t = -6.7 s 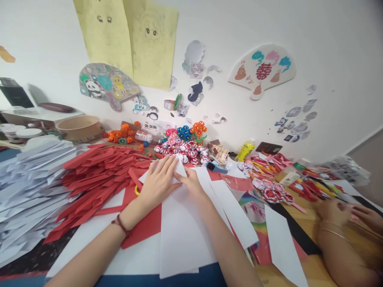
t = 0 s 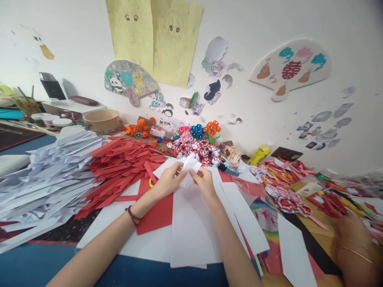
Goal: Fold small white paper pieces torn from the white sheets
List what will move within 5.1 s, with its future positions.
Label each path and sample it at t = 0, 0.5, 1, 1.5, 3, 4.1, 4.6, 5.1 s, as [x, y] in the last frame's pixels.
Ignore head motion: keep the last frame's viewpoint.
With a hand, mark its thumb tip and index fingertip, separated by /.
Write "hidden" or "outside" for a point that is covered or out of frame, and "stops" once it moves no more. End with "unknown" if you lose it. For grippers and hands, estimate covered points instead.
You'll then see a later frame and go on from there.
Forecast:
small white paper piece: [189, 170] [187, 171] [186, 171] [183, 173] [182, 176] [182, 177] [182, 180] [182, 182]
left hand: [187, 171]/[187, 169] [185, 166]/[186, 169] [185, 166]/[184, 167] [183, 162]/[184, 166] [183, 163]/[182, 161] [183, 164]/[186, 159] [182, 163]/[180, 167] [184, 165]/[180, 170]
right hand: [190, 169]/[190, 172] [190, 170]/[187, 169] [191, 169]/[188, 172] [191, 170]/[188, 175] [188, 172]/[188, 180] [188, 173]/[188, 181] stops

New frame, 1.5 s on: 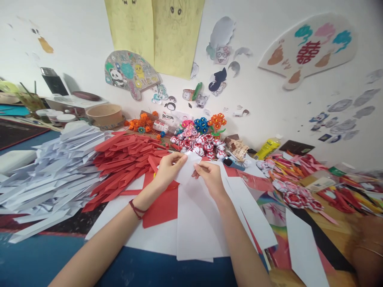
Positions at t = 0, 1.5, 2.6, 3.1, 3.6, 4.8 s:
small white paper piece: [188, 167] [187, 170] [186, 171] [187, 175] [187, 177] [193, 175]
left hand: [188, 157]/[188, 161] [187, 157]/[187, 155] [188, 158]/[190, 153] [187, 157]/[185, 162] [188, 159]/[185, 164] [194, 163]/[186, 169]
right hand: [196, 164]/[193, 169] [193, 166]/[193, 174] [193, 168]/[193, 175] [192, 168]/[195, 178] [193, 168]/[195, 177] [199, 163]/[204, 176]

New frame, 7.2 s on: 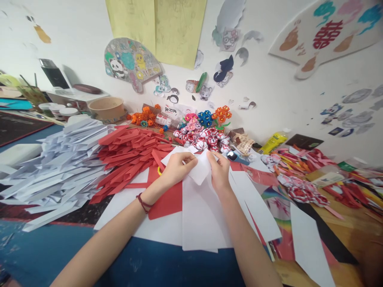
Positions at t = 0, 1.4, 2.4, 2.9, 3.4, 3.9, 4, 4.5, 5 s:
small white paper piece: [201, 167] [195, 168] [203, 164] [196, 175] [203, 173] [203, 176] [204, 176] [204, 179] [202, 180]
left hand: [197, 161]/[196, 166] [194, 159]/[194, 164] [197, 159]/[196, 163] [194, 158]/[189, 164] [197, 158]/[188, 167] [198, 158]/[190, 169] stops
right hand: [209, 152]/[206, 155] [199, 156]/[197, 155] [215, 151]/[215, 158] [196, 165]/[195, 169] [200, 162]/[199, 167] [200, 162]/[198, 167] [199, 162]/[198, 167] [200, 163]/[202, 168] [198, 164]/[199, 168]

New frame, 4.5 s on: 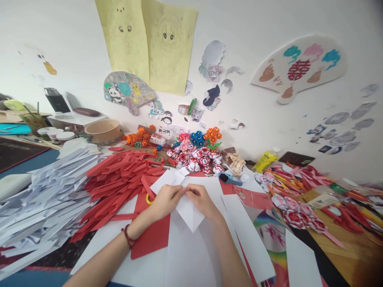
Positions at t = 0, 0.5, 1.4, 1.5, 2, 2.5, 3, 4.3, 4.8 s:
small white paper piece: [190, 210] [189, 212] [182, 202] [180, 200] [165, 181] [180, 199] [180, 203] [175, 195] [177, 207]
left hand: [186, 189]/[177, 199] [184, 189]/[177, 200] [177, 183]/[168, 195] [175, 182]/[167, 193] [154, 167]/[153, 179] [176, 193]/[177, 196] [178, 198]/[179, 201] [171, 183]/[171, 184] [178, 189]/[177, 190]
right hand: [187, 193]/[189, 198] [185, 193]/[186, 198] [186, 197]/[187, 201] [187, 197]/[188, 201] [191, 187]/[187, 192] [186, 190]/[188, 192] [189, 190]/[190, 195] [179, 193]/[181, 193] [180, 196]/[179, 198]

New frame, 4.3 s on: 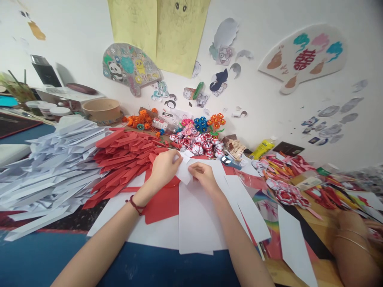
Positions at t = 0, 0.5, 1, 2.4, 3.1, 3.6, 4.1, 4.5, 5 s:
small white paper piece: [185, 170] [187, 180] [186, 176] [193, 168] [192, 177] [191, 176] [188, 171] [182, 162] [184, 172]
left hand: [181, 158]/[180, 160] [188, 164]/[186, 166] [185, 160]/[183, 163] [192, 167]/[192, 158] [193, 166]/[197, 170] [197, 169]/[201, 168] [190, 164]/[192, 165] [172, 150]/[174, 151] [185, 160]/[187, 154]
right hand: [190, 168]/[190, 169] [190, 171]/[188, 173] [193, 175]/[192, 179] [197, 163]/[197, 170] [195, 164]/[193, 168] [196, 165]/[200, 171] [194, 166]/[196, 168] [195, 164]/[198, 171] [195, 164]/[194, 171]

